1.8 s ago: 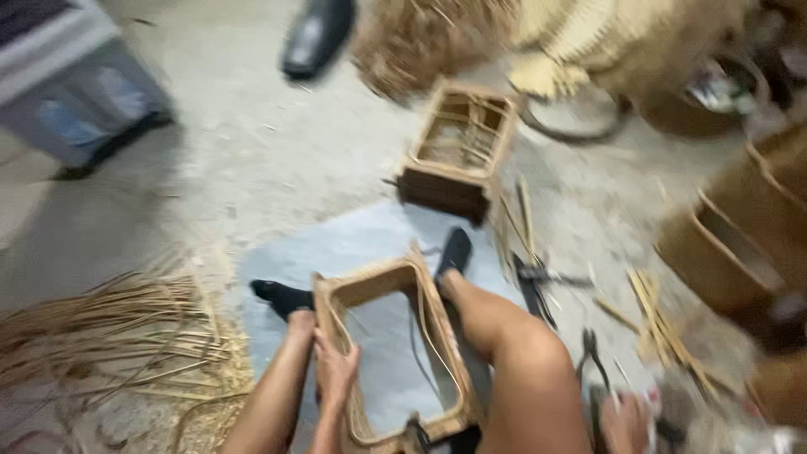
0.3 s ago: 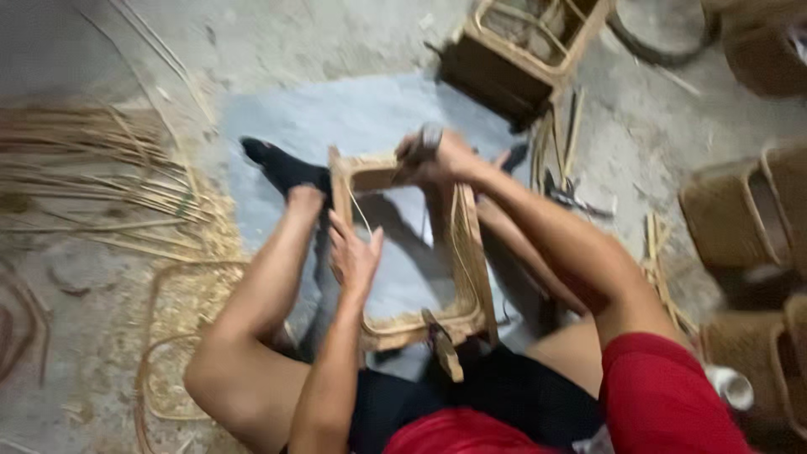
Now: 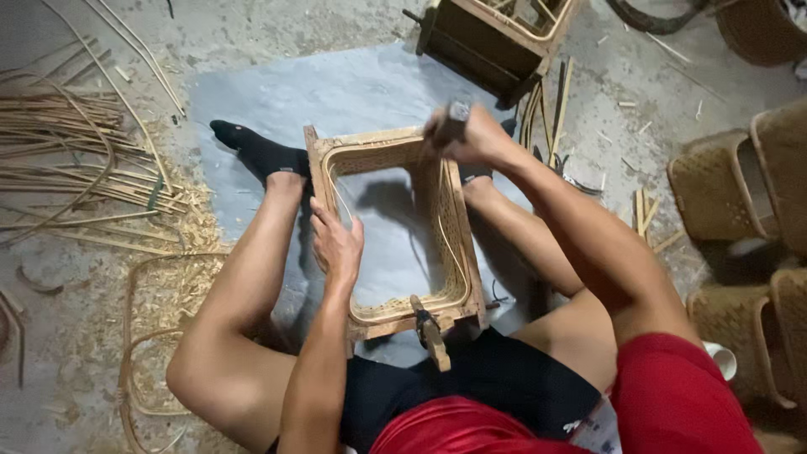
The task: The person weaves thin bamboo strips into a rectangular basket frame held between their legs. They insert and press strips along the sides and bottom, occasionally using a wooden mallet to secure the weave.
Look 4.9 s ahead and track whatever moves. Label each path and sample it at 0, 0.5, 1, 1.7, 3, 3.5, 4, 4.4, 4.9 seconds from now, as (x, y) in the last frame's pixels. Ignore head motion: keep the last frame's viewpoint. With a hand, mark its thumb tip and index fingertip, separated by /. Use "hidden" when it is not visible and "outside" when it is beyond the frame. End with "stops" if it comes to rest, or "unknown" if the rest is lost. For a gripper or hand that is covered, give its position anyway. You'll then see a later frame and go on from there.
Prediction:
woven basket in wooden frame: (393, 232) (387, 223) (390, 222) (387, 211) (389, 219) (388, 213) stops
small hammer: (450, 125) (505, 290) (562, 170) (539, 198) stops
wooden clamp with black binding: (429, 332) (429, 332) (429, 332) (414, 338) (556, 195) stops
thin bamboo rim strip: (441, 227) (439, 218) (436, 213) (436, 207) (431, 213) (433, 211) (426, 208) (434, 210) (434, 186)
left hand: (355, 215)/(309, 196) (355, 226)/(304, 196) (349, 214)/(297, 194) (352, 218)/(303, 189) (344, 219)/(292, 193) (341, 219)/(294, 190) (340, 220)/(295, 191) (354, 213)/(310, 183) (459, 207)/(423, 186)
right hand: (432, 148)/(428, 131) (482, 283)/(461, 277) (557, 188)/(564, 170) (435, 357)/(420, 320) (393, 313)/(392, 308) (392, 306)/(391, 303) (392, 307)/(398, 306) (406, 308)/(402, 297) (403, 304)/(403, 294)

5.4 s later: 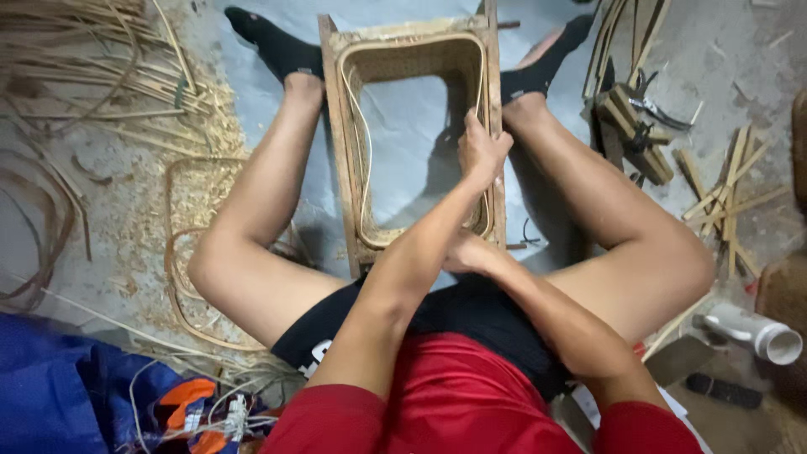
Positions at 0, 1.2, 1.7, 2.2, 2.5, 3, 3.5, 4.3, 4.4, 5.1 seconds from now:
woven basket in wooden frame: (416, 139) (419, 146) (413, 145) (413, 142) (412, 140) (414, 134) (415, 138) (420, 148) (421, 148) (456, 136)
thin bamboo rim strip: (480, 107) (474, 147) (471, 144) (472, 143) (471, 140) (472, 133) (484, 109) (486, 113) (486, 113) (513, 147)
left hand: (505, 135)/(475, 110) (366, 148)/(320, 117) (369, 140)/(324, 120) (366, 139)/(324, 119) (366, 140)/(323, 120) (398, 133)/(350, 101) (507, 144)/(475, 114) (508, 145)/(479, 118) (510, 144)/(481, 118) (480, 168)/(453, 133)
right hand: (430, 257)/(421, 247) (423, 210)/(413, 192) (416, 248)/(419, 243) (427, 203)/(427, 184) (413, 259)/(417, 248) (417, 239)/(421, 237) (417, 244)/(421, 216) (425, 258)/(430, 253) (425, 260)/(428, 252) (601, 144)/(598, 138)

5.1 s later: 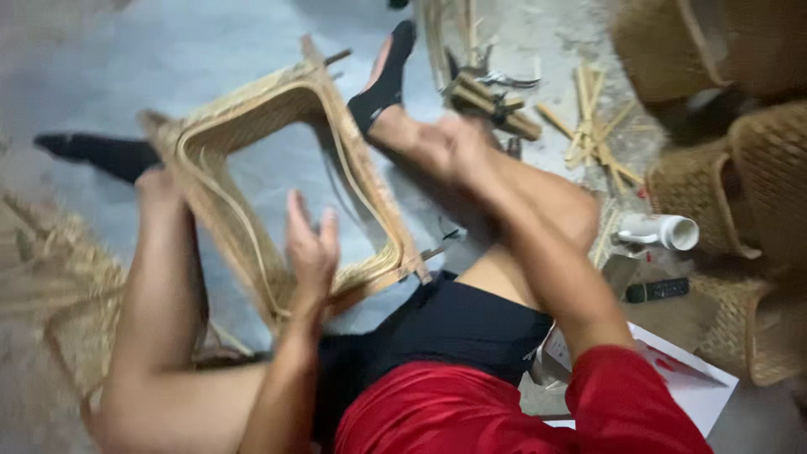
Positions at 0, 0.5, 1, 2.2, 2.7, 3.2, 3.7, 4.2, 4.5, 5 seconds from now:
woven basket in wooden frame: (290, 192) (282, 201) (276, 205) (280, 215) (299, 222) (283, 222) (287, 213) (285, 218) (281, 223) (283, 226)
wooden clamp with black binding: (494, 106) (477, 100) (362, 64) (324, 140) stops
thin bamboo rim strip: (349, 177) (332, 155) (321, 150) (337, 199) (344, 198) (334, 203) (342, 195) (338, 201) (333, 199) (329, 199)
left hand: (328, 210)/(286, 189) (381, 175)/(331, 160) (371, 173)/(327, 155) (224, 219)/(163, 223) (226, 223)/(170, 224) (226, 220)/(168, 224) (223, 217)/(172, 221) stops
right hand: (422, 142)/(420, 136) (456, 87)/(461, 63) (365, 20)/(384, 3) (324, 307)/(319, 295) (301, 264)/(289, 243) (324, 305)/(325, 296) (306, 277)/(306, 258) (321, 284)/(335, 283) (323, 279)/(320, 281) (321, 286)/(310, 280)

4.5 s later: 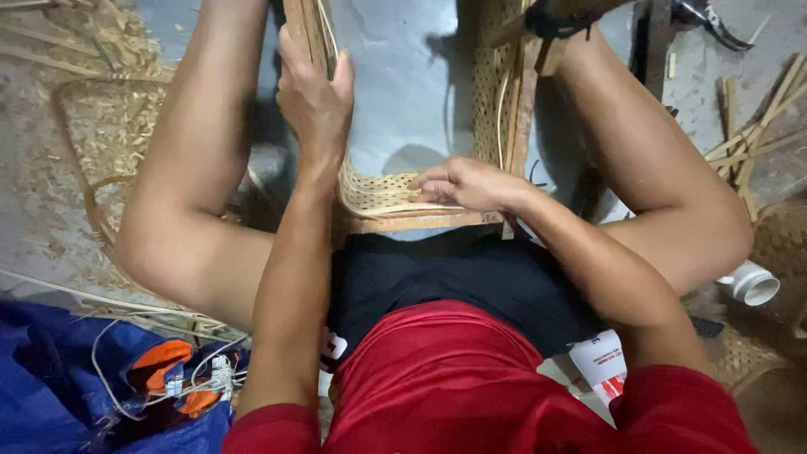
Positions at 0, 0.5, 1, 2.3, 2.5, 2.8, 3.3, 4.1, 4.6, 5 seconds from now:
woven basket in wooden frame: (414, 101) (415, 107) (419, 111) (416, 114) (412, 116) (411, 116) (414, 120) (410, 126) (420, 125) (421, 84)
thin bamboo rim strip: (501, 107) (500, 110) (501, 112) (495, 106) (495, 107) (494, 104) (492, 116) (485, 120) (490, 129) (495, 111)
left hand: (343, 54)/(290, 24) (345, 56)/(294, 24) (344, 57)/(291, 25) (341, 60)/(292, 32) (341, 59)/(292, 31) (342, 58)/(298, 37) (341, 59)/(299, 35) (336, 55)/(303, 47) (338, 61)/(302, 45) (341, 58)/(285, 24)
right hand: (423, 188)/(412, 185) (419, 194)/(406, 180) (462, 208)/(419, 184) (452, 184)/(431, 190) (466, 187)/(477, 186) (458, 185)/(437, 187) (429, 189)/(407, 195) (424, 184)/(391, 144) (426, 239)/(392, 182) (408, 216)/(403, 202)

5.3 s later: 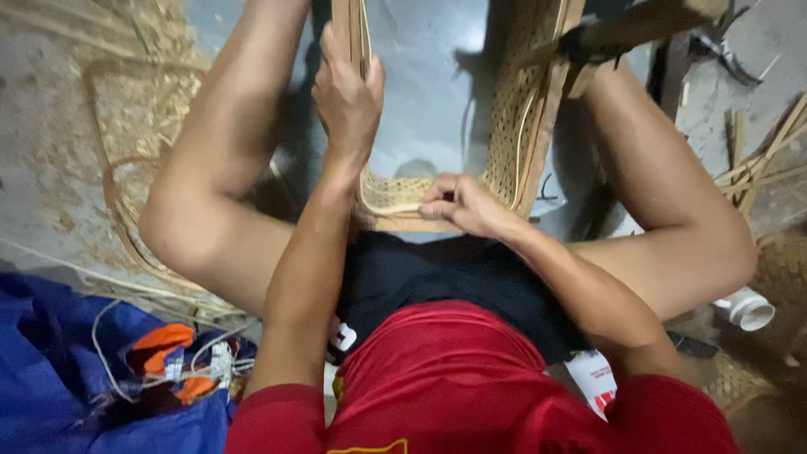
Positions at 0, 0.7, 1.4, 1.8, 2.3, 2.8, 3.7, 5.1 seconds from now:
woven basket in wooden frame: (448, 101) (448, 118) (446, 77) (445, 118) (450, 120) (450, 121) (452, 77) (453, 86)
thin bamboo rim strip: (521, 132) (516, 125) (526, 116) (522, 125) (521, 128) (517, 130) (519, 127) (526, 118)
left hand: (374, 58)/(329, 19) (367, 54)/(332, 28) (378, 60)/(330, 14) (378, 61)/(326, 22) (378, 57)/(328, 19) (373, 56)/(333, 25) (371, 57)/(329, 18) (390, 158)/(393, 145)
right hand: (425, 212)/(427, 209) (429, 225)/(422, 201) (431, 231)/(429, 206) (450, 188)/(441, 175) (437, 241)/(427, 207) (425, 232)/(416, 206) (416, 223)/(415, 207) (530, 160)/(517, 149)

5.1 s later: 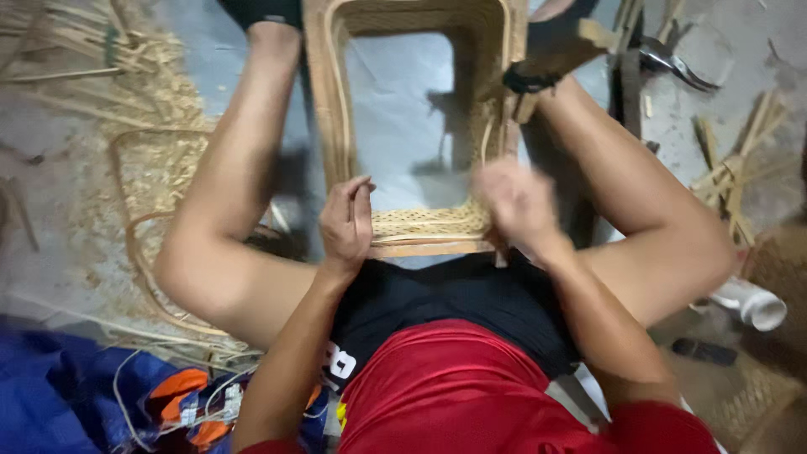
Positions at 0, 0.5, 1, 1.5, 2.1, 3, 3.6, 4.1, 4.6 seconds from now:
woven basket in wooden frame: (416, 124) (411, 124) (396, 119) (426, 112) (428, 114) (415, 114) (408, 125) (401, 123) (413, 134)
wooden clamp with black binding: (545, 68) (584, 71) (622, 74) (658, 76) stops
thin bamboo rim strip: (484, 145) (478, 143) (465, 126) (485, 144) (484, 140) (504, 110) (500, 103) (492, 95) (490, 137)
left hand: (367, 191)/(369, 179) (422, 241)/(423, 227) (423, 255)/(416, 234) (366, 136)/(342, 104) (360, 130)/(350, 124) (359, 110)/(310, 81) (532, 173)/(493, 142) (521, 183)/(494, 139) (358, 103)/(297, 69)

